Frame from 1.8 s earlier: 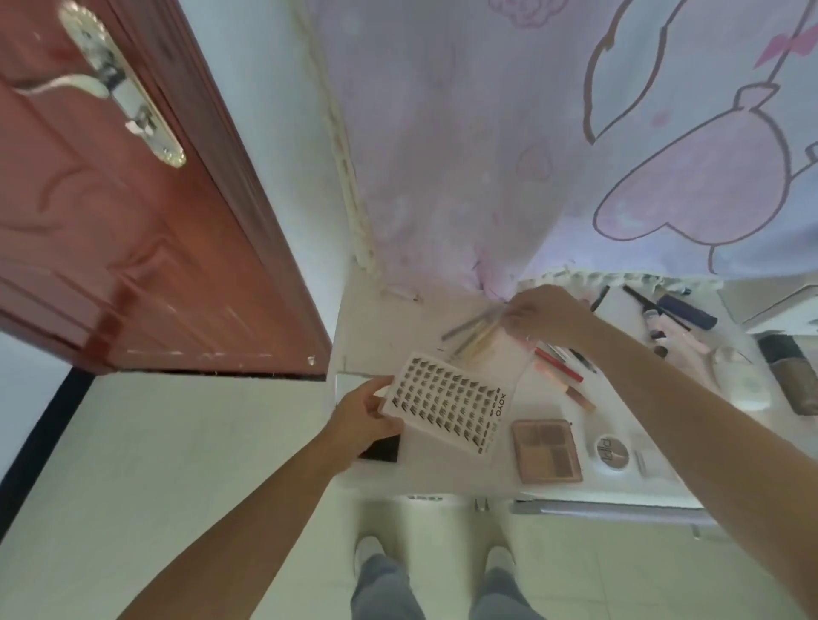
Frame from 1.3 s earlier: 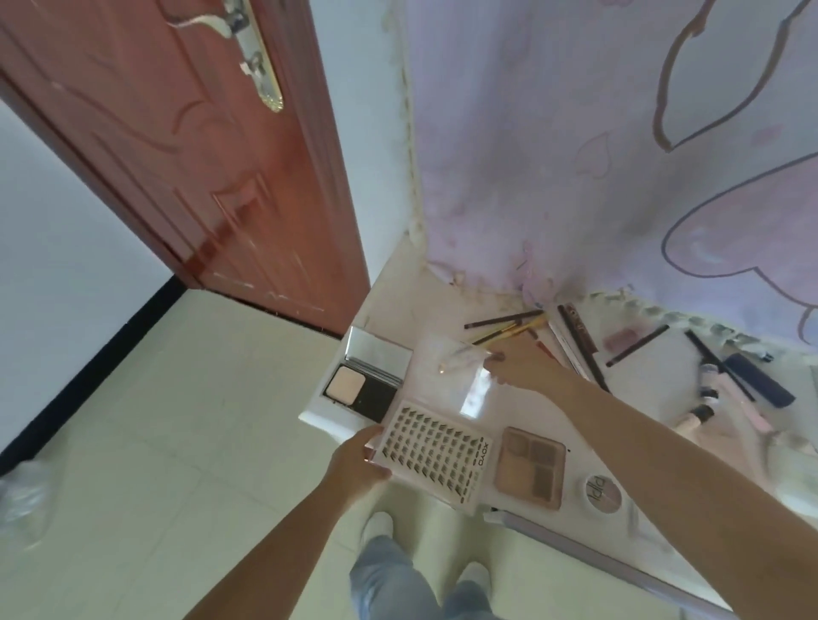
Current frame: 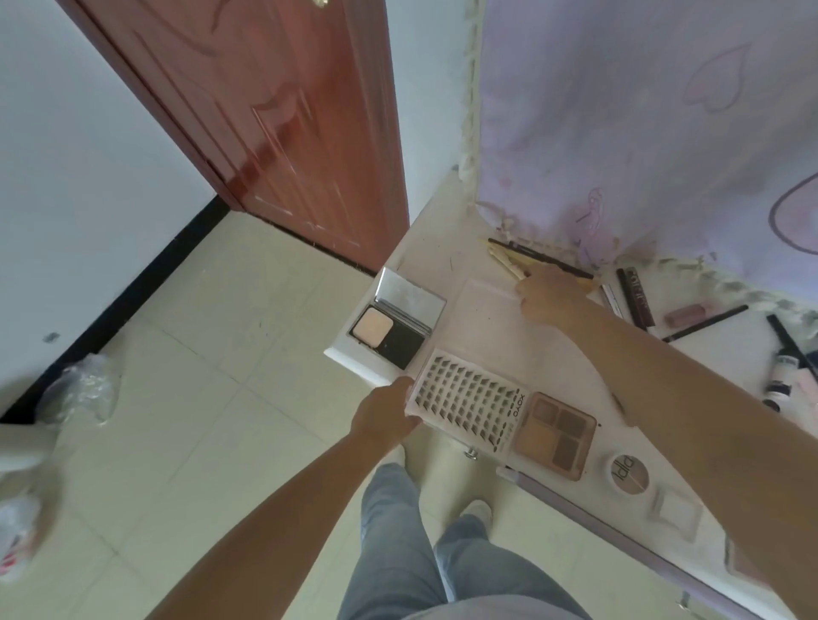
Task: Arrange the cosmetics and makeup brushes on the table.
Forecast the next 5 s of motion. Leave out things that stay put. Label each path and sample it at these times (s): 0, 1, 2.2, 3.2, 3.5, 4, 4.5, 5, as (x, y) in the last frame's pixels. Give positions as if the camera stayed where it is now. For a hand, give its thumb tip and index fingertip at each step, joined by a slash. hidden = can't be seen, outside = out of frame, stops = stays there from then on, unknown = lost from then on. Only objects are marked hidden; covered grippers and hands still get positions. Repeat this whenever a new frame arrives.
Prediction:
tan four-pan palette: (555, 436) (568, 425) outside (604, 379) (573, 452) (585, 463) (591, 472) (591, 472)
round three-shade concealer pot: (626, 474) (626, 474) (626, 474) (626, 474) (626, 474) (626, 474) (623, 474) (658, 431)
round clear lid with black lettering: (629, 473) (629, 473) (629, 473) (629, 473) (629, 473) (629, 473) (625, 474) (667, 434)
shiny gold cosmetic tube: (507, 263) (519, 280) stops
left hand: (421, 411)/(415, 379) (527, 392)/(518, 375) (806, 31)/outside (552, 387)/(588, 355) (531, 462)/(542, 436) (520, 457)/(523, 443) (526, 459)/(528, 435) (609, 409)/(592, 385)
right hand: (526, 297)/(525, 292) (565, 467)/(566, 394) outside (721, 287)/(671, 345) (630, 363)/(623, 398) (612, 370)/(631, 411) (617, 492)/(610, 449) (675, 432)/(658, 417)

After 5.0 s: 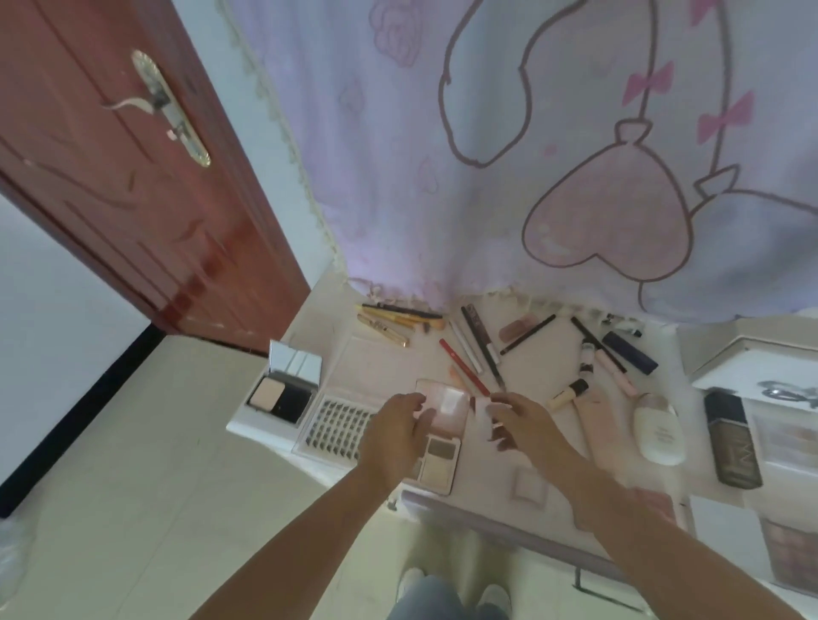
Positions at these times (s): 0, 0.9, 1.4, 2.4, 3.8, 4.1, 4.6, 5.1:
round three-shade concealer pot: (484, 414) (513, 394) (486, 417) (501, 480) (487, 482) stops
round clear lid with black lettering: (489, 414) (521, 397) (499, 416) (528, 433) (493, 440) stops
small clear compact with white powder: (529, 486) (529, 486) (529, 486) (529, 486) (531, 483) (523, 412) (536, 260) (542, 224)
left hand: (428, 399)/(422, 388) (524, 359)/(508, 381) (478, 380)/(493, 422) (493, 473)/(469, 462) (482, 464)/(477, 438) (506, 430)/(516, 404) (510, 272)/(512, 267) (512, 248)/(523, 244)
right hand: (486, 408)/(480, 403) (528, 361)/(505, 402) (494, 409)/(491, 386) (519, 445)/(518, 420) (537, 494)/(526, 451) (526, 436)/(527, 411) (566, 281)/(556, 263) (553, 244)/(554, 210)

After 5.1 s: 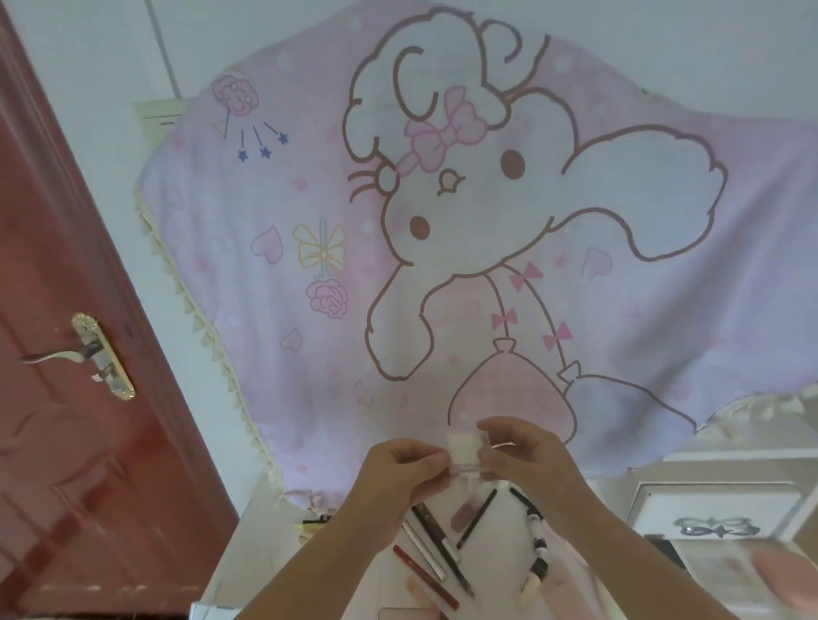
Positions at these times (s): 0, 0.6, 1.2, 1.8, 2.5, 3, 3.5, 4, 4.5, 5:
small clear compact with white powder: (465, 450) (465, 405) (462, 467) outside outside stops
clear red-brown eyeshadow palette: outside outside outside outside outside outside outside (627, 514) (618, 561) outside
left hand: (446, 462)/(455, 463) (452, 408)/(451, 401) (441, 483)/(449, 459) outside outside outside outside/(555, 613) (607, 552)/(597, 498) (590, 591)/(571, 536) outside/(570, 617)
right hand: (477, 454)/(470, 429) (457, 419)/(459, 383) (477, 433)/(466, 447) outside outside outside outside (606, 536)/(589, 509) (592, 570)/(592, 564) outside

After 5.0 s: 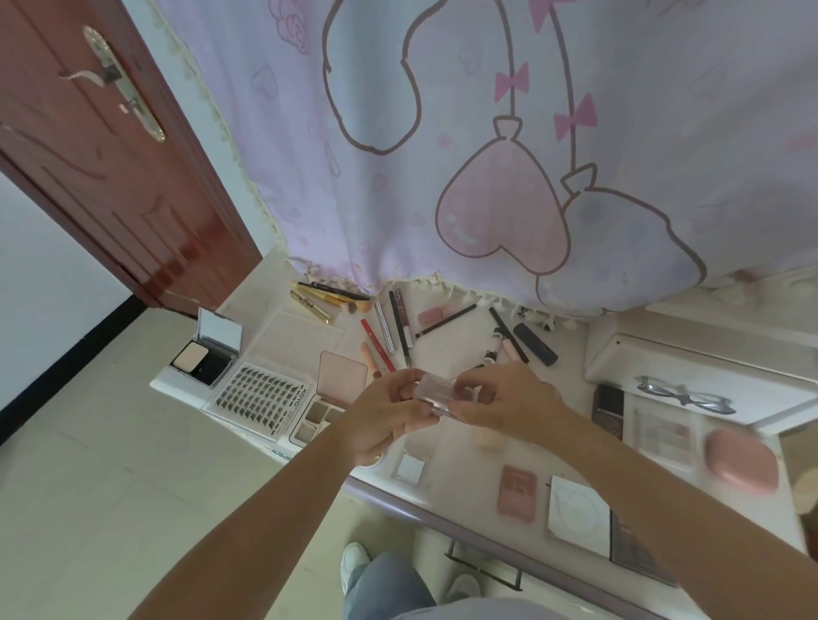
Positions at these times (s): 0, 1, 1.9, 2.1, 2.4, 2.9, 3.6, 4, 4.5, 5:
clear red-brown eyeshadow palette: (442, 394) (438, 417) (449, 497) (452, 498) (452, 500) (461, 503) stops
pink two-tone blush compact: (516, 493) (516, 493) (516, 493) (516, 493) (515, 493) (491, 424) (489, 297) (477, 303) (476, 340) (491, 390)
left hand: (432, 422)/(442, 393) (415, 440)/(432, 398) (423, 511)/(422, 499) (425, 510)/(422, 501) (427, 501)/(423, 492) (459, 419)/(466, 419) (451, 276)/(478, 290) (459, 301)/(460, 292) (455, 361)/(452, 326) (462, 417)/(464, 374)
right hand: (445, 402)/(452, 402) (450, 406)/(445, 407) (473, 430)/(483, 450) (484, 433)/(483, 421) (510, 519)/(501, 462) (492, 453)/(481, 407) (510, 279)/(517, 281) (463, 331)/(459, 297) (470, 359)/(452, 328) (501, 341)/(494, 370)

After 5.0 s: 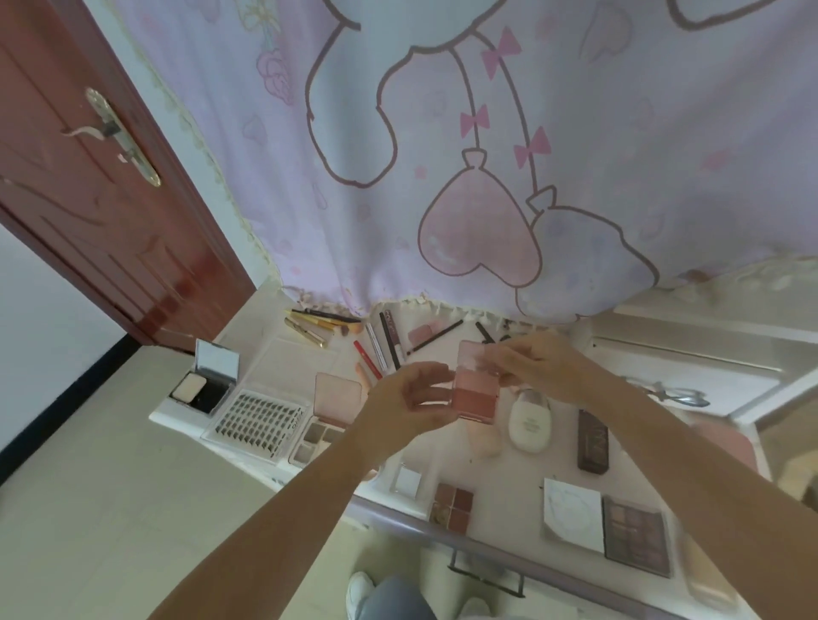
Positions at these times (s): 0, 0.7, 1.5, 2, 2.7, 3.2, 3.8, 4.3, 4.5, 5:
pink two-tone blush compact: (474, 395) (504, 524) (505, 515) stops
silver mirrored square compact: (574, 515) (574, 515) (574, 515) (574, 515) (570, 511) (566, 477) (580, 320) (590, 296) (580, 292) (552, 284)
peach cosmetic tube: (483, 438) (483, 438) (483, 438) (469, 406) (481, 402) stops
left hand: (450, 423)/(449, 381) (472, 534)/(486, 523) (473, 521)/(473, 516) (448, 545)/(450, 530) (469, 511)/(461, 512) (516, 463)/(516, 452) (531, 324)/(555, 322) (538, 269)/(538, 272) (538, 283)/(542, 276) (526, 297)/(523, 272)
right hand: (480, 348)/(476, 376) (515, 458)/(518, 477) (506, 432)/(512, 438) (471, 415)/(477, 396) (549, 522)/(541, 473) (549, 519)/(541, 437) (585, 340)/(591, 303) (610, 272)/(616, 232) (578, 259)/(582, 264) (530, 299)/(526, 274)

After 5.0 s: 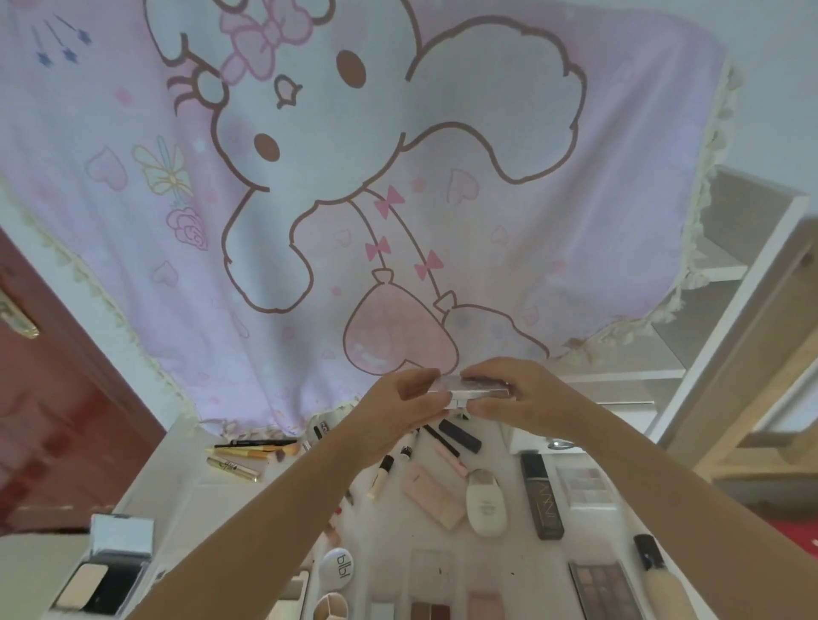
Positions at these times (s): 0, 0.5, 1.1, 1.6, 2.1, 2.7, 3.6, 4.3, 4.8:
silver mirrored square compact: (473, 391) (476, 455) (550, 542) (554, 598) (563, 600) (575, 593) stops
dark nine-pan eyeshadow palette: (606, 592) (606, 592) (606, 592) (606, 592) (606, 592) (594, 573) (622, 473) (609, 597) (605, 619)
left hand: (454, 396)/(445, 370) (463, 472)/(457, 432) (522, 577)/(522, 518) outside/(514, 598) outside/(514, 609) (583, 574)/(553, 556) (613, 507)/(593, 452) outside/(587, 581) outside
right hand: (457, 397)/(449, 375) (475, 469)/(480, 468) (544, 492)/(572, 521) (535, 531)/(565, 547) (552, 527)/(553, 521) (624, 603)/(567, 530) (661, 491)/(606, 470) (600, 505)/(596, 521) (590, 522)/(605, 542)

